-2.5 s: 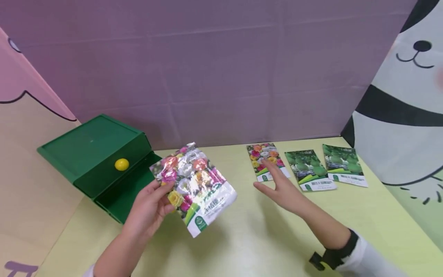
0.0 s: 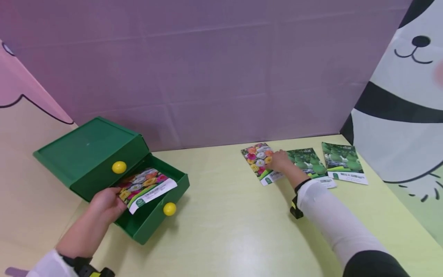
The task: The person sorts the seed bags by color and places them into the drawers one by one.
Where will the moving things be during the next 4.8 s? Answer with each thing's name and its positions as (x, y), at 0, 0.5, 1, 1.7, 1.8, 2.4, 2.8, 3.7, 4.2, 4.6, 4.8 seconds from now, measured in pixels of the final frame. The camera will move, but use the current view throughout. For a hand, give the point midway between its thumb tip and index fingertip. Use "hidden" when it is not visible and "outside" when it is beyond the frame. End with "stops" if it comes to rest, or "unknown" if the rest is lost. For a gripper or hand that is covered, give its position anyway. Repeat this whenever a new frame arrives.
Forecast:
colorful flower seed packet: (263, 163) (261, 163) (260, 163) (262, 162) (264, 162) (270, 159) (268, 151) (212, 195) (208, 203) (205, 204) (195, 196)
left hand: (121, 186) (124, 182) (124, 180) (133, 176) (133, 175) (135, 158) (142, 155) (190, 175) (193, 185) (191, 186) (177, 179)
right hand: (271, 162) (269, 160) (269, 161) (273, 157) (274, 157) (282, 150) (280, 146) (232, 183) (227, 190) (223, 190) (220, 187)

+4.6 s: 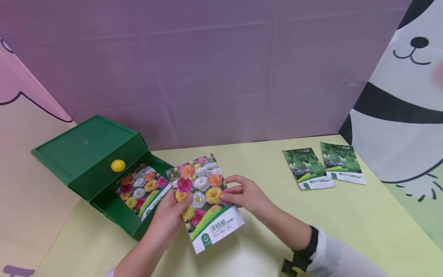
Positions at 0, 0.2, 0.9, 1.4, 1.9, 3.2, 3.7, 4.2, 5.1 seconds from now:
colorful flower seed packet: (204, 202) (194, 195) (150, 187) (151, 182) (148, 183) (144, 189) stops
left hand: (190, 185) (176, 178) (135, 178) (131, 183) (123, 183) (135, 175) (116, 159) (87, 130) unknown
right hand: (223, 189) (219, 186) (197, 200) (178, 201) (172, 205) (172, 210) (172, 210) (172, 211) (160, 206)

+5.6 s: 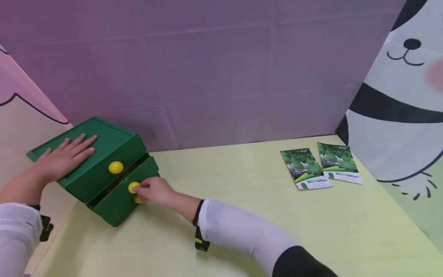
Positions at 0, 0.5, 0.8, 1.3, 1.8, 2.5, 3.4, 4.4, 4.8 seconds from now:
green drawer with yellow knob: (108, 168) (108, 168) (108, 168) (107, 169) (110, 170) (116, 176) (126, 182) (130, 185) (129, 185)
right hand: (137, 191) (131, 187) (127, 182) (115, 172) (121, 175) (138, 182) (157, 195) (165, 203) (168, 203)

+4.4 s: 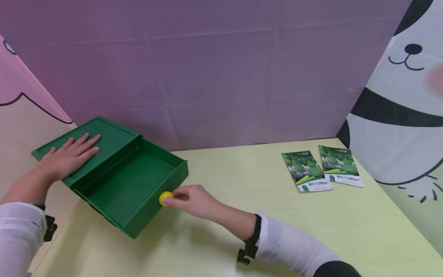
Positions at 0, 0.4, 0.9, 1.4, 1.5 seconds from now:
right hand: (167, 203) (170, 204) (226, 169) (289, 154) (296, 155)

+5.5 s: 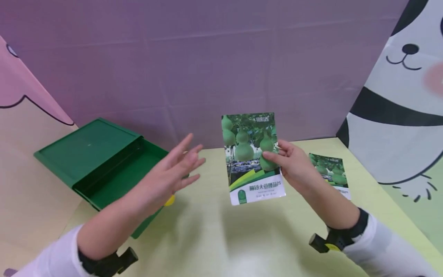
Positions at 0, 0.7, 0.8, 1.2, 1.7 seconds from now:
green gourd seed packet: (253, 158) (234, 184) (234, 185) (233, 186) (201, 176)
left hand: (196, 142) (220, 174) (221, 175) (219, 177) (184, 170)
right hand: (265, 147) (246, 168) (245, 169) (244, 170) (267, 157)

